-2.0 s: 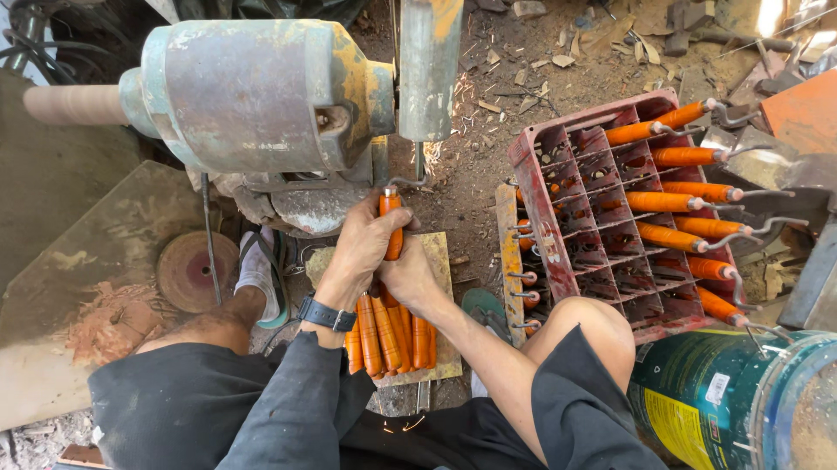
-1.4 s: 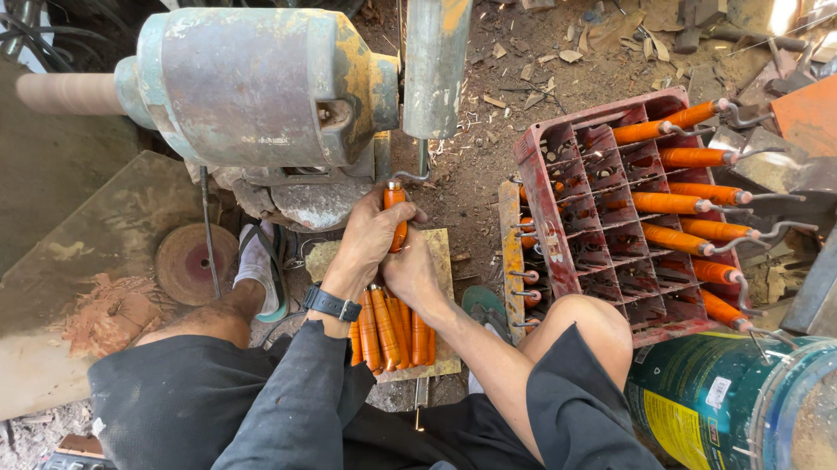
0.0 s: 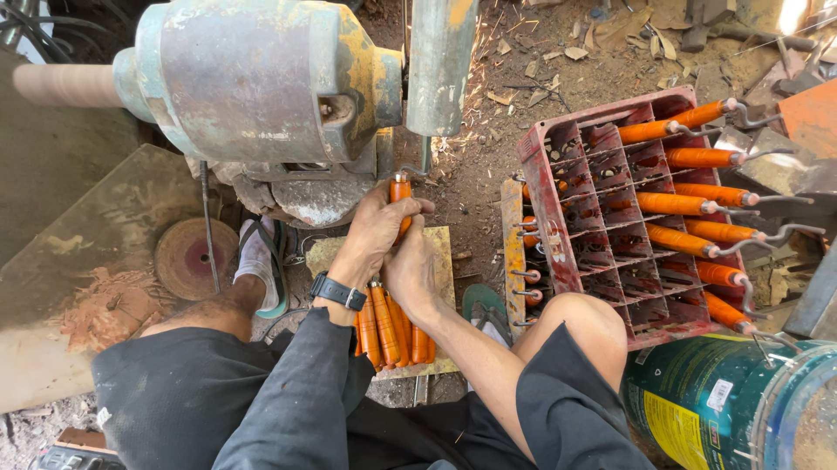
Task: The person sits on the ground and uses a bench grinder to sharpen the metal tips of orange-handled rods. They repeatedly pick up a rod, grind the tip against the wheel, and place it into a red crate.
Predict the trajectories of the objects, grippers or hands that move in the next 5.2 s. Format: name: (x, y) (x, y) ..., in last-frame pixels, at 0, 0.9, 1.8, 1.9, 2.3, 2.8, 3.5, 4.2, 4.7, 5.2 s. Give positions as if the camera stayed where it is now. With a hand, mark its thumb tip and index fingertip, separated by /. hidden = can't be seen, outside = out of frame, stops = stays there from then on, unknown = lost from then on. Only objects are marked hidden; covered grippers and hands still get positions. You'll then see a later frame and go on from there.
orange-handled rod with bent metal tip: (400, 215) (391, 228) (411, 244) (412, 246) (424, 261) (407, 293) (406, 320) hidden hidden hidden
orange-handled rod with bent metal tip: (680, 242) (680, 242) (680, 242) (680, 242) (680, 242) (680, 242) (680, 242) (698, 237) (711, 244) (742, 235)
left hand: (415, 201)/(416, 190) (410, 217)/(403, 195) (428, 226)/(407, 210) (432, 229)/(410, 216) (452, 253)/(424, 243) (424, 273)/(408, 263) (417, 302)/(414, 287) (516, 293)/(503, 288) (522, 288)/(514, 283) (583, 305)/(576, 283)
right hand: (384, 237)/(406, 216) (368, 244)/(368, 249) (397, 278)/(404, 282) (397, 279)/(407, 285) (415, 307)/(404, 299) (428, 321)/(455, 307) (463, 284)/(476, 265) (716, 237)/(725, 239) (725, 241)/(744, 250) outside/(815, 188)

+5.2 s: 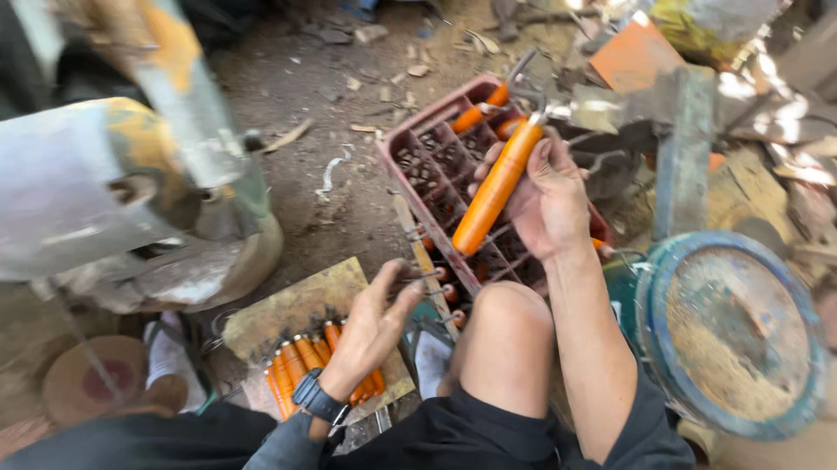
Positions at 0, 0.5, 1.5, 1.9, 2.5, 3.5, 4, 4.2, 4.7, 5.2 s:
orange-handled rod with bent metal tip: (500, 183) (358, 226) (355, 282) (346, 289) (348, 274) (333, 240) (331, 233) (331, 233) (334, 243) (332, 235)
left hand: (419, 286)/(415, 269) (357, 292)/(365, 285) (301, 261)/(318, 265) (306, 267)/(323, 254) (304, 264)/(318, 244) (309, 230)/(316, 216) (304, 223)/(312, 210) (303, 221)/(314, 212) (307, 234)/(318, 223) (305, 225)/(313, 214)
right hand: (545, 145)/(516, 130) (319, 234)/(326, 221) (315, 296)/(316, 273) (315, 314)/(313, 271) (318, 286)/(314, 254) (308, 251)/(302, 239) (308, 238)/(306, 235) (308, 241)/(307, 238) (310, 252)/(305, 245) (308, 242)/(307, 240)

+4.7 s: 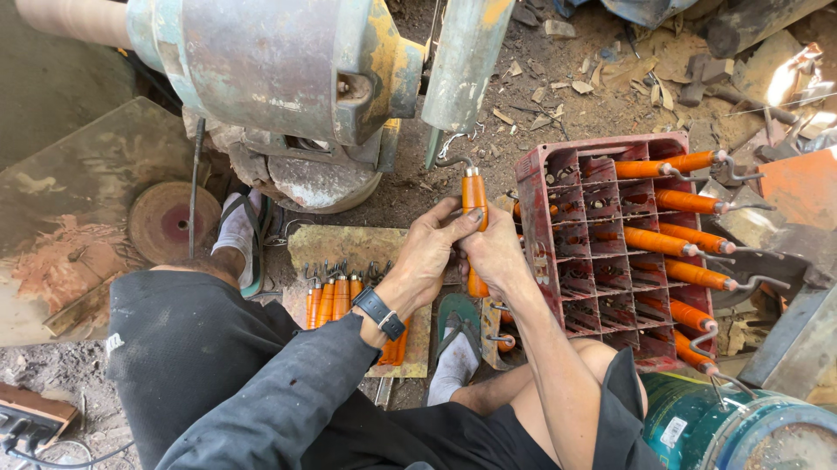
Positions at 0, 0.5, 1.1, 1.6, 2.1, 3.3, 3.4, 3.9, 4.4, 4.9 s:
orange-handled rod with bent metal tip: (475, 227) (476, 218) (477, 212) (472, 220) (476, 221) (440, 242) (440, 239) (438, 224) (437, 221) (435, 231)
left hand: (476, 214)/(481, 205) (477, 204)/(477, 192) (477, 199)/(479, 190) (474, 206)/(476, 194) (479, 204)/(482, 191) (454, 221)/(448, 208) (453, 222)/(445, 209) (452, 210)/(452, 196) (450, 206)/(450, 196) (449, 211)/(437, 193)
right hand: (455, 226)/(453, 216) (458, 215)/(457, 213) (458, 212)/(456, 204) (454, 218)/(451, 214) (457, 219)/(455, 213) (425, 240)/(420, 240) (425, 237)/(419, 242) (422, 220)/(417, 223) (421, 218)/(416, 221) (424, 224)/(417, 234)

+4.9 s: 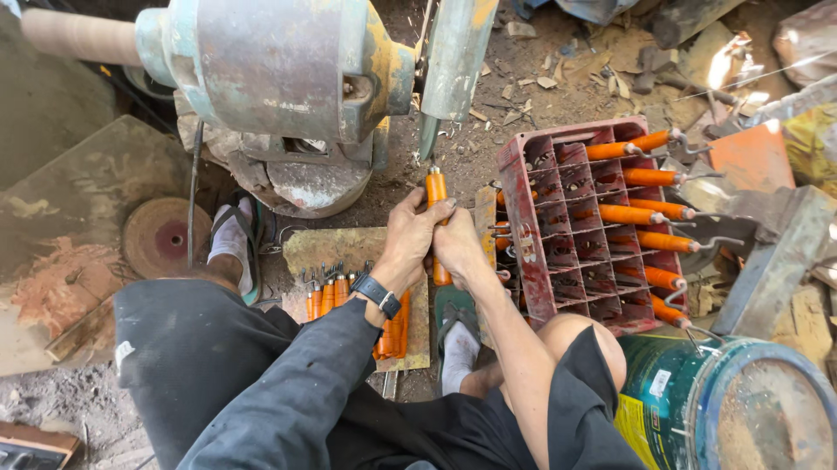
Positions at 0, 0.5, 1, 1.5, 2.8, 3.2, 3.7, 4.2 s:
orange-handled rod with bent metal tip: (438, 222) (435, 219) (440, 220) (440, 212) (472, 214) (468, 211) stops
left hand: (452, 201)/(436, 187) (449, 200)/(440, 188) (454, 202)/(445, 189) (453, 194)/(450, 185) (479, 195)/(490, 189) (475, 193)/(481, 186) stops
right hand: (427, 217)/(421, 226) (421, 214)/(417, 220) (423, 217)/(419, 217) (423, 208)/(420, 209) (458, 225)/(466, 207) (457, 215)/(459, 201) (451, 207)/(450, 204) (448, 210)/(454, 204)

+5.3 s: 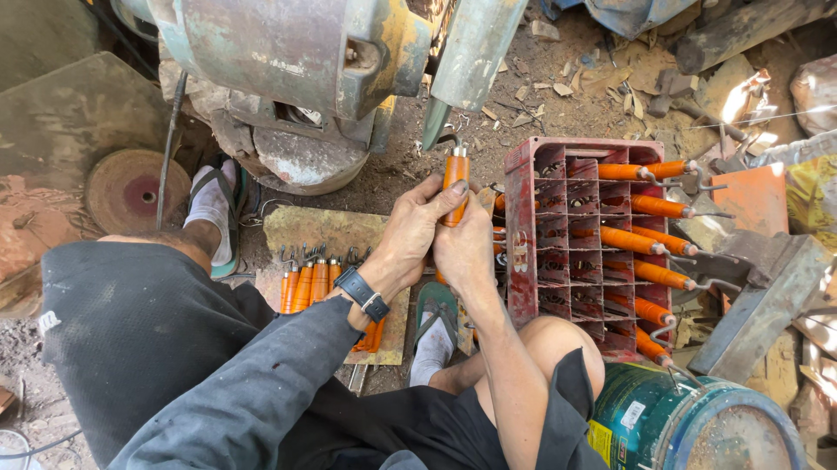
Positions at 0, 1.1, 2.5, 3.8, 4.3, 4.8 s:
orange-handled rod with bent metal tip: (452, 206) (426, 239) (392, 201) (393, 203) (391, 204) (385, 203)
left hand: (461, 188)/(473, 183) (436, 196)/(446, 206) (412, 187)/(413, 184) (410, 186)/(408, 177) (407, 190)/(411, 193) (402, 188)/(406, 187)
right hand: (437, 205)/(441, 199) (396, 259)/(396, 244) (361, 219)/(366, 216) (380, 214)/(398, 203) (379, 218)/(398, 204) (361, 220)/(396, 197)

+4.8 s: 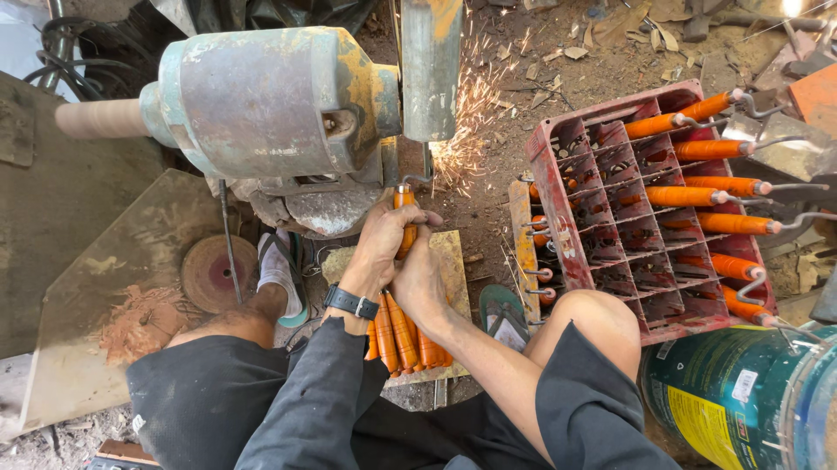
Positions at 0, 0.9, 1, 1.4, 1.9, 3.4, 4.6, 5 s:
orange-handled rod with bent metal tip: (405, 230) (409, 246) (412, 247) (425, 255) (438, 282) (436, 325) hidden hidden
orange-handled rod with bent metal tip: (734, 268) (734, 268) (734, 268) (734, 268) (734, 268) (734, 268) (504, 210) (485, 218)
left hand: (417, 212)/(421, 210) (430, 227)/(414, 215) (430, 227)/(419, 217) (442, 233)/(429, 227) (465, 260)/(443, 255) (462, 293)/(440, 282) (463, 235)/(476, 240) (493, 217)/(490, 201)
right hand: (388, 251)/(417, 220) (388, 278)/(395, 279) (395, 285)/(402, 285) (413, 287)/(431, 296) (430, 325)/(441, 329) (810, 280)/(797, 294) (487, 234)/(494, 212) (474, 236)/(468, 220)

